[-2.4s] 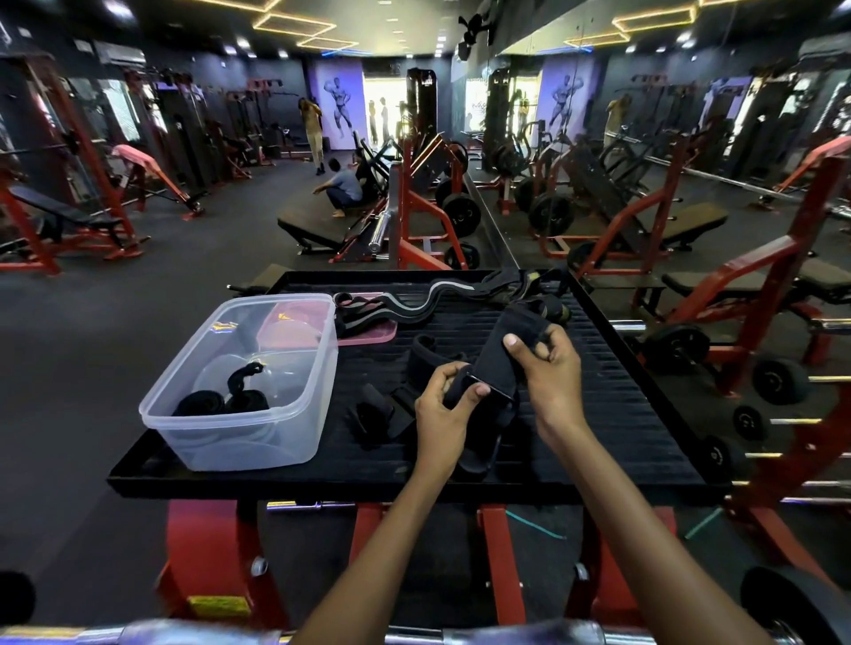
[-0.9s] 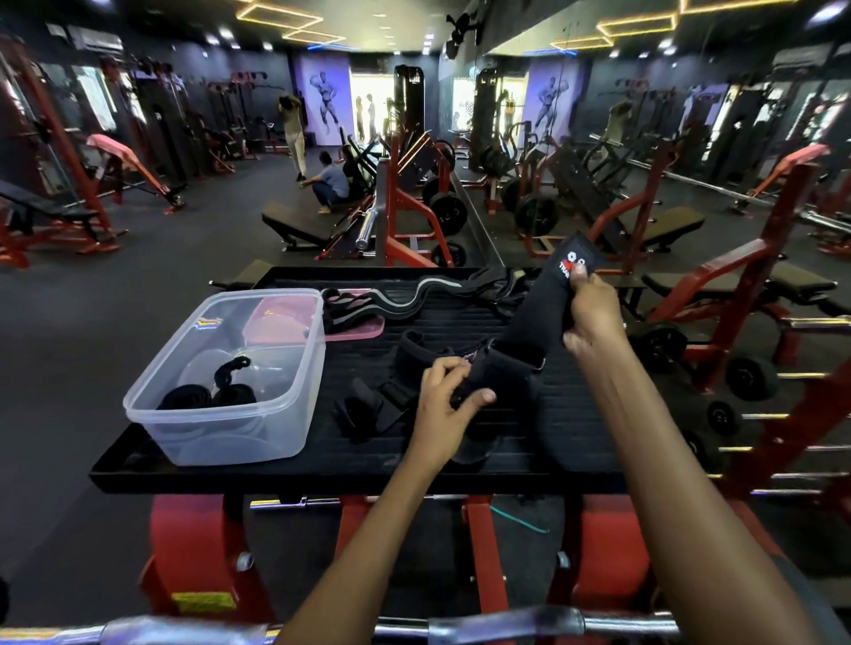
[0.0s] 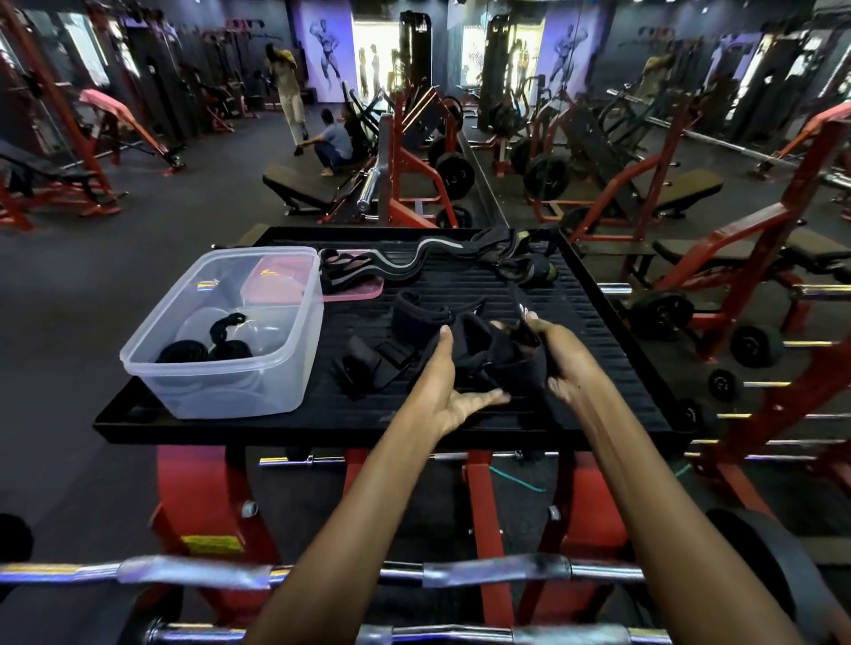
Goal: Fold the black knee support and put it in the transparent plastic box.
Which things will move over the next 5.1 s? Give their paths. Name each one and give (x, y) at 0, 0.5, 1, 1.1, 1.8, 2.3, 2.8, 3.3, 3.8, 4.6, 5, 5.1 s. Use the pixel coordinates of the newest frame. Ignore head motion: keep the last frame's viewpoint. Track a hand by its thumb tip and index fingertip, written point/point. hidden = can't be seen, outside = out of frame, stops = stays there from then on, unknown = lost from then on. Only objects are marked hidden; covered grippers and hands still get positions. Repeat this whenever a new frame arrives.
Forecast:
black knee support with logo strap: (492, 356) (489, 349) (486, 360) (486, 359) (482, 353) (464, 344) (458, 347) (464, 357) (476, 362) (470, 367) (471, 357) (467, 360)
left hand: (460, 332)/(476, 352) (466, 350)/(478, 341) (465, 321)/(442, 331) (452, 316)/(442, 309) (461, 316)/(464, 299) (457, 323)/(458, 303) (436, 316)/(428, 311) (434, 319)/(429, 307) (443, 321)/(425, 316) (466, 345)/(463, 352) (456, 345)/(434, 316) (455, 342)/(432, 312)
right hand: (521, 314)/(500, 321) (539, 320)/(519, 325) (520, 326)/(501, 336) (529, 322)/(515, 332) (499, 338)/(489, 337) (476, 324)/(479, 314) (473, 335)/(465, 328) (452, 338)/(462, 351) (499, 322)/(493, 317) (483, 326)/(484, 309) (482, 337)/(491, 310) (484, 334)/(492, 310)

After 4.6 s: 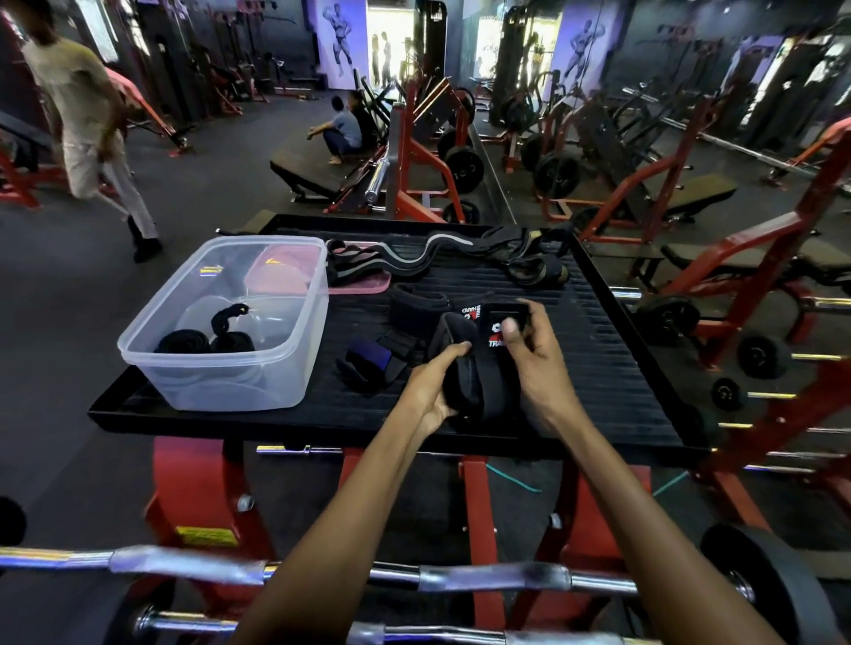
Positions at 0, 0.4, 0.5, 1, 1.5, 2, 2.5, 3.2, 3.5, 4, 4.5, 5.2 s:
black knee support with logo strap: (479, 370) (479, 360) (476, 363) (488, 339) (466, 345) (461, 347) (469, 353) (460, 346) (463, 344) (482, 346) (473, 334) (487, 352)
left hand: (475, 347)/(471, 353) (465, 347)/(442, 315) (464, 344)/(441, 311) (463, 343)/(446, 303) (462, 334)/(427, 295) (460, 336)/(424, 296) (464, 341)/(429, 301) (434, 329)/(458, 323) (413, 308)/(457, 322) (503, 360)/(473, 319) (469, 335)/(443, 327) (470, 327)/(460, 318)
right hand: (495, 329)/(497, 311) (493, 340)/(504, 313) (495, 338)/(506, 313) (494, 294)/(503, 268) (471, 315)/(459, 309) (481, 328)/(451, 324) (476, 336)/(456, 348) (476, 310)/(475, 308) (485, 317)/(492, 335) (501, 319)/(500, 327) (500, 329)/(496, 313) (494, 367)/(490, 325)

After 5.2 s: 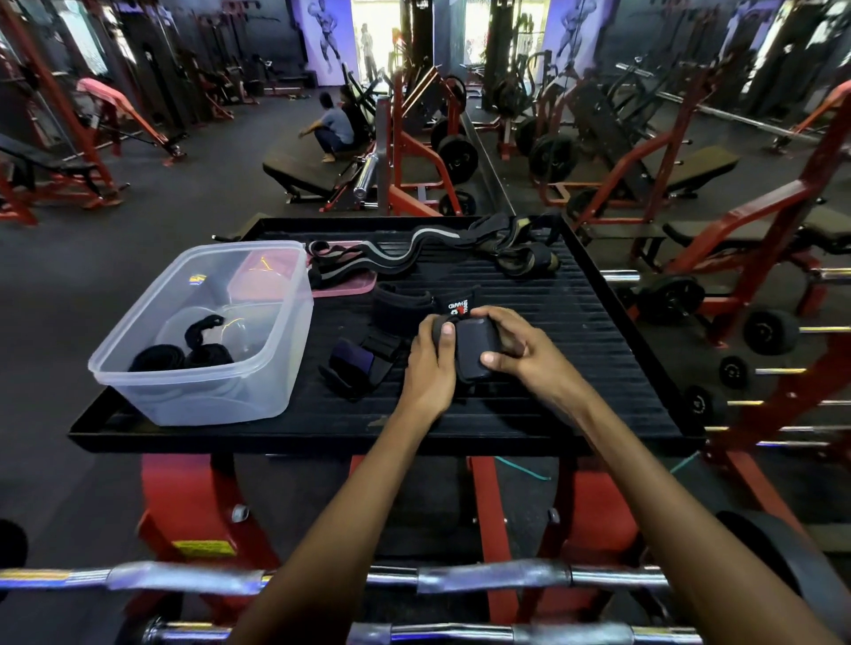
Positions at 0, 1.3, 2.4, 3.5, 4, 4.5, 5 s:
black knee support with logo strap: (472, 348) (478, 361) (473, 356) (439, 335) (458, 338) (447, 362) (469, 356)
left hand: (452, 324)/(444, 314) (494, 357)/(467, 320) (489, 374)/(464, 328) (424, 318)/(427, 303) (436, 318)/(449, 300) (426, 323)/(426, 304) (460, 334)/(466, 313)
right hand: (479, 364)/(473, 320) (501, 299)/(465, 323) (492, 307)/(473, 330) (458, 343)/(458, 305) (468, 314)/(465, 306) (444, 336)/(448, 317) (493, 306)/(468, 322)

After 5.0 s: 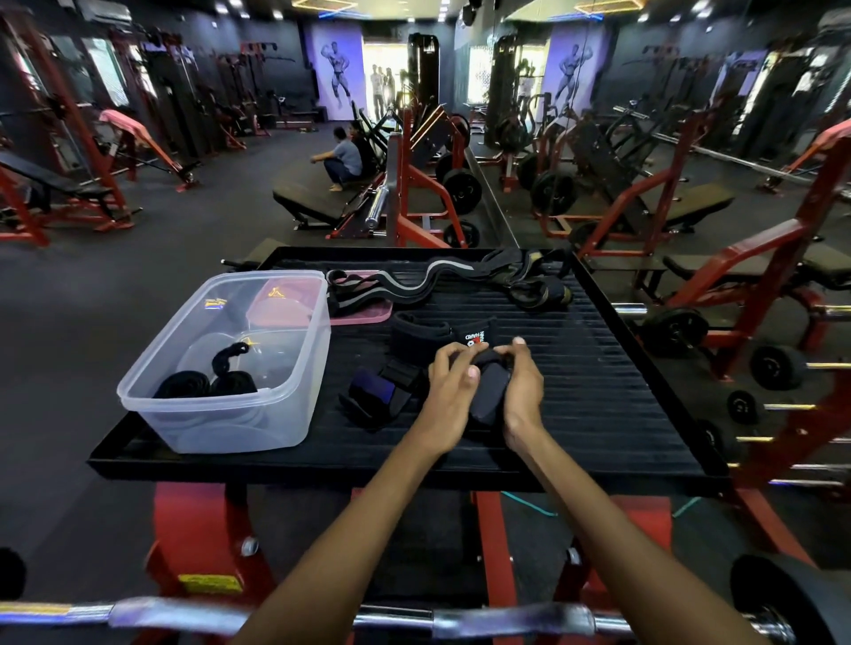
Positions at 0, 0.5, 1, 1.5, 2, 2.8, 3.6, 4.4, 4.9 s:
black knee support with logo strap: (489, 388) (471, 375) (475, 372) (619, 398) (628, 419) (578, 417) (610, 416) stops
black knee support with bluish patch: (400, 371) (400, 371) (400, 371) (400, 371) (400, 371) (400, 371) (397, 354) (423, 352) (431, 346)
left hand: (485, 367)/(486, 345) (463, 351)/(457, 340) (495, 395)/(462, 341) (618, 447)/(605, 367) (593, 458)/(606, 383) (524, 432)/(515, 368) (360, 339)/(373, 332) (388, 333)/(396, 317) (410, 324)/(400, 321)
right hand: (513, 339)/(487, 354) (474, 376)/(469, 344) (474, 361)/(482, 353) (592, 441)/(632, 373) (608, 453)/(653, 397) (540, 432)/(593, 355) (414, 347)/(419, 330) (449, 323)/(473, 316) (452, 303)/(478, 290)

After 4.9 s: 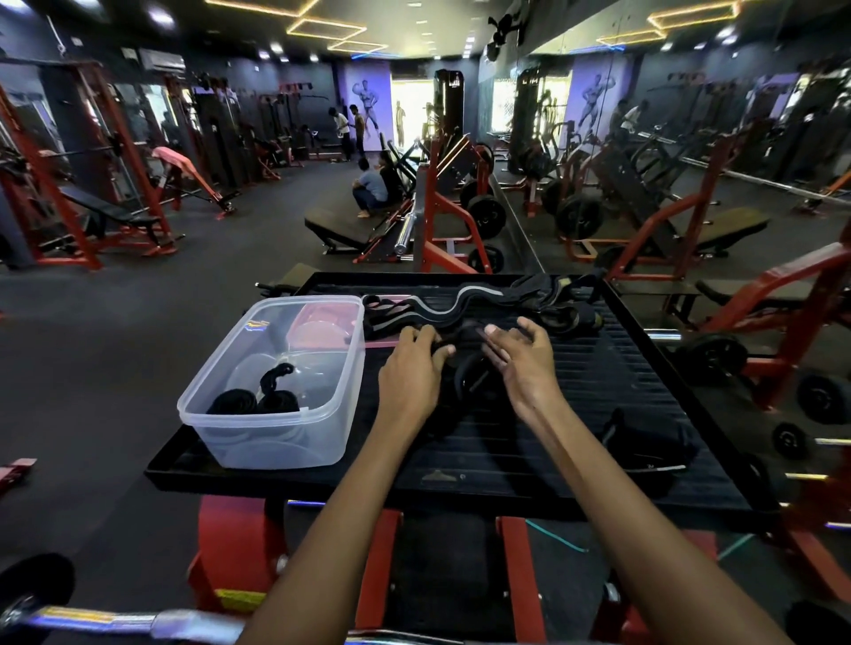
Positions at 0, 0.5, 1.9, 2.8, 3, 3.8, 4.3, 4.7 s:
black knee support with bluish patch: (464, 370) (445, 371) (433, 366) (427, 375) (438, 378) (428, 390) (445, 386) (465, 363)
left hand: (445, 348)/(435, 345) (412, 351)/(431, 307) (431, 335)/(434, 318) (412, 366)/(423, 327) (450, 370)/(429, 345) (444, 365)/(429, 372) (465, 365)/(453, 339) (462, 393)/(441, 340)
right hand: (486, 328)/(511, 316) (449, 389)/(477, 353) (445, 394)/(453, 357) (459, 380)/(447, 344) (453, 374)/(450, 344) (462, 373)/(456, 354) (465, 371)/(469, 370) (565, 310)/(564, 317)

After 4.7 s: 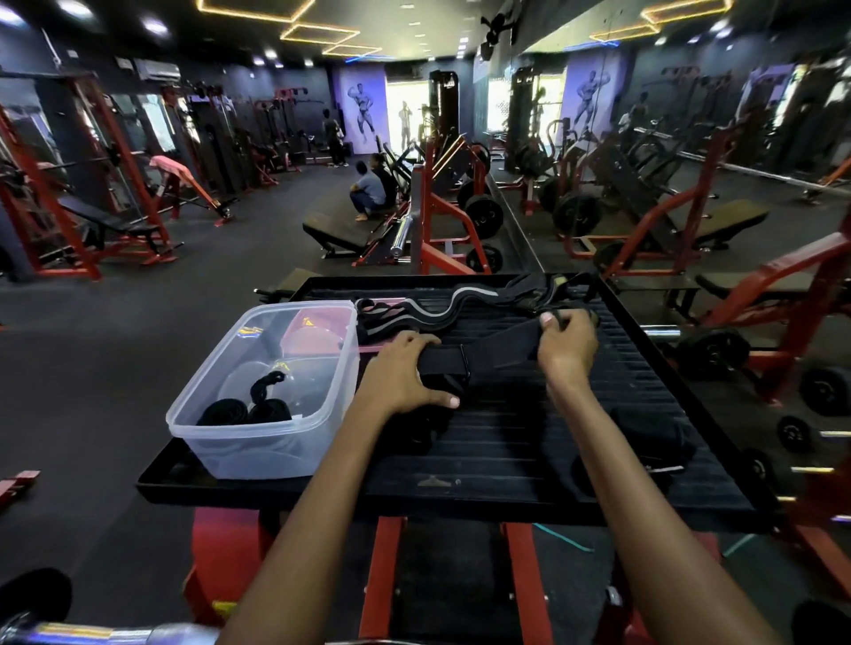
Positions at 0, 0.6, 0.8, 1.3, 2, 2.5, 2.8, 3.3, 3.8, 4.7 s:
black knee support with bluish patch: (459, 366) (484, 373) (487, 373) (488, 390) (494, 401) (496, 427) (497, 431) (485, 422) (466, 413) (496, 410)
left hand: (455, 397)/(434, 343) (428, 408)/(457, 358) (430, 408)/(457, 367) (509, 402)/(478, 366) (500, 372)/(496, 384) (474, 413)/(459, 392) (474, 440)/(487, 417) (457, 420)/(448, 389) (455, 379)/(449, 368) (460, 388)/(456, 379)
right hand: (559, 309)/(558, 316) (584, 305)/(581, 307) (596, 308)/(593, 307) (601, 310)/(600, 318) (483, 314)/(481, 318) (507, 400)/(503, 418) (546, 366)/(535, 375) (475, 360)/(463, 380) (462, 443)/(494, 427) (510, 433)/(534, 437)

